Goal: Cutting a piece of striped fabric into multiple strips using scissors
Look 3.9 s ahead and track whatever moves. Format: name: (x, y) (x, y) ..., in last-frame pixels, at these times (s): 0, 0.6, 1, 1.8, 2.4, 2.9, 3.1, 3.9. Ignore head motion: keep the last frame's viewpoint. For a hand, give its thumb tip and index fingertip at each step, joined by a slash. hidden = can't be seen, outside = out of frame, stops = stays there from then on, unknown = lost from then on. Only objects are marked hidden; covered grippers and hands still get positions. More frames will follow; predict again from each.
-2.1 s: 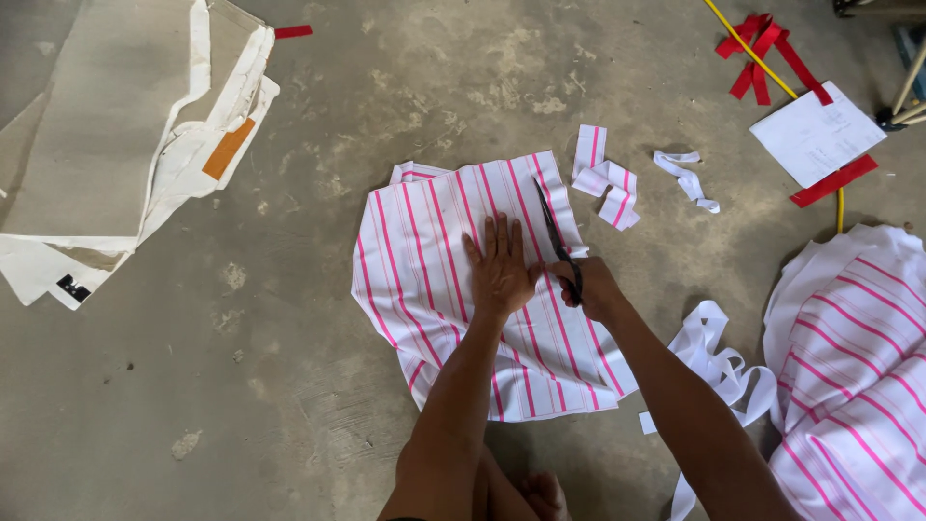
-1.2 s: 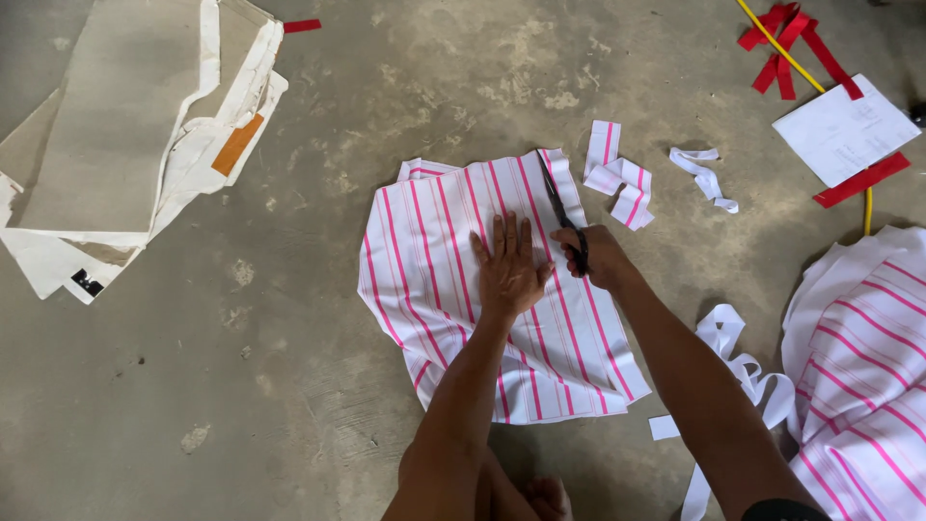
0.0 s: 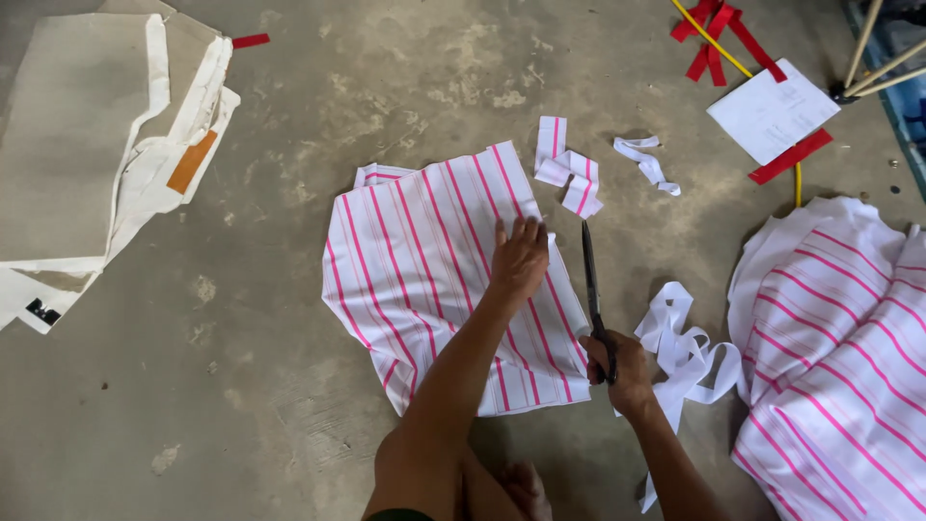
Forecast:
black scissors: (595, 307) (611, 318) (596, 331) (602, 383) (610, 390) (612, 389) (608, 383) (595, 366)
pink-striped white fabric piece: (447, 284) (447, 284) (445, 281) (446, 261) (444, 264) stops
pink-striped fabric strip: (524, 195) (572, 158) (567, 181) stops
left hand: (545, 256)/(543, 232) (569, 167)/(562, 145) (491, 254)/(491, 248) (549, 297)/(508, 250) (556, 336)/(509, 266) stops
right hand: (579, 338)/(589, 359) (592, 345)/(598, 363) (580, 362)/(586, 376) (598, 418)/(624, 430) (608, 422)/(629, 430) (608, 420)/(626, 429) (601, 411)/(621, 425) (589, 394)/(610, 406)

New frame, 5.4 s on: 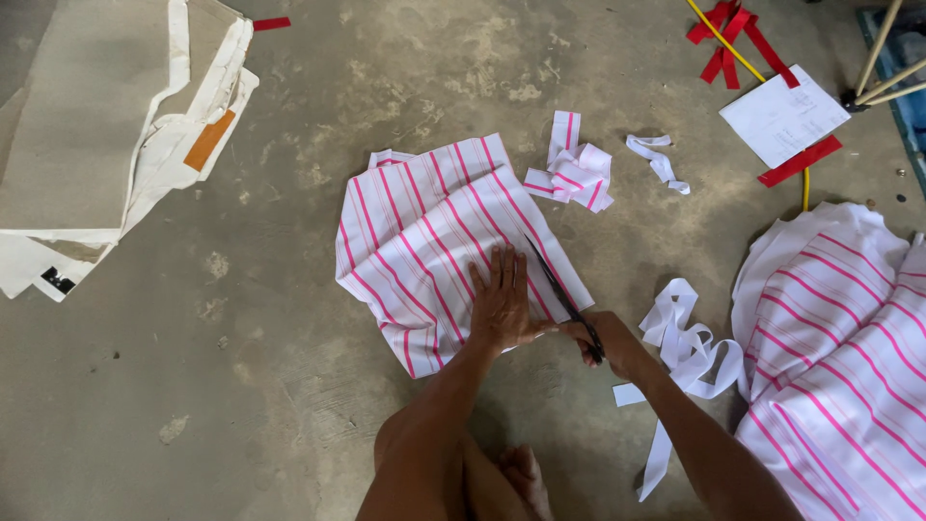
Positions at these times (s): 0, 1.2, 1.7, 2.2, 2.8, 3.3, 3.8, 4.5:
black scissors: (567, 304) (597, 335) (584, 323) (557, 299) (602, 418) (581, 397) (575, 390) (561, 351)
pink-striped white fabric piece: (450, 255) (445, 253) (457, 262) (454, 263) (462, 278) stops
left hand: (558, 333)/(523, 256) (564, 307)/(553, 255) (575, 399)/(573, 343) (528, 327)/(499, 254) (535, 352)/(505, 269) stops
right hand: (561, 326)/(575, 340) (585, 364)/(597, 376) (572, 356)/(583, 370) (567, 335)/(580, 318) (592, 447)/(603, 458) (572, 428)/(590, 446) (564, 415)/(581, 435) (547, 376)/(560, 395)

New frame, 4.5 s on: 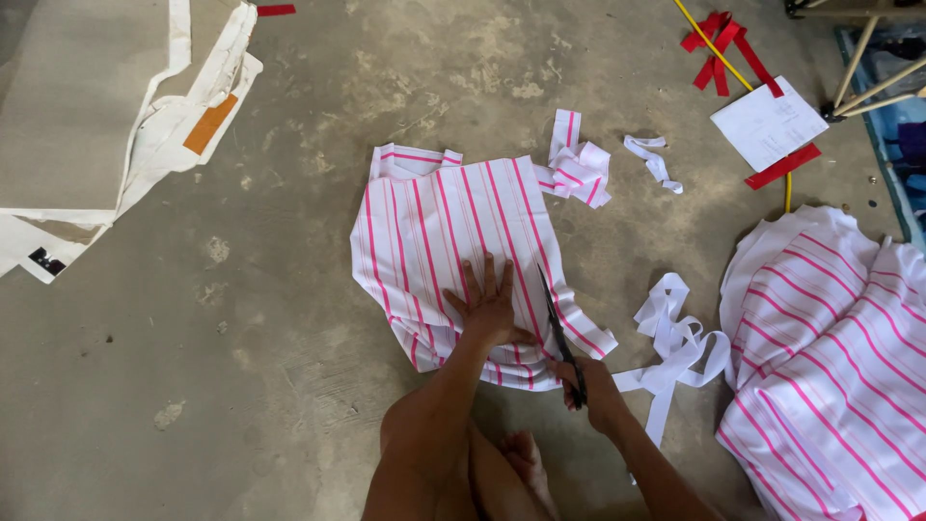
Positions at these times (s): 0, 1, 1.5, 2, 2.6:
black scissors: (561, 340) (553, 307) (547, 285) (541, 267) (535, 247)
right hand: (548, 364)/(560, 383) (543, 332)/(551, 343) (538, 308)/(545, 319) (532, 289)/(540, 300) (525, 265)/(535, 277)

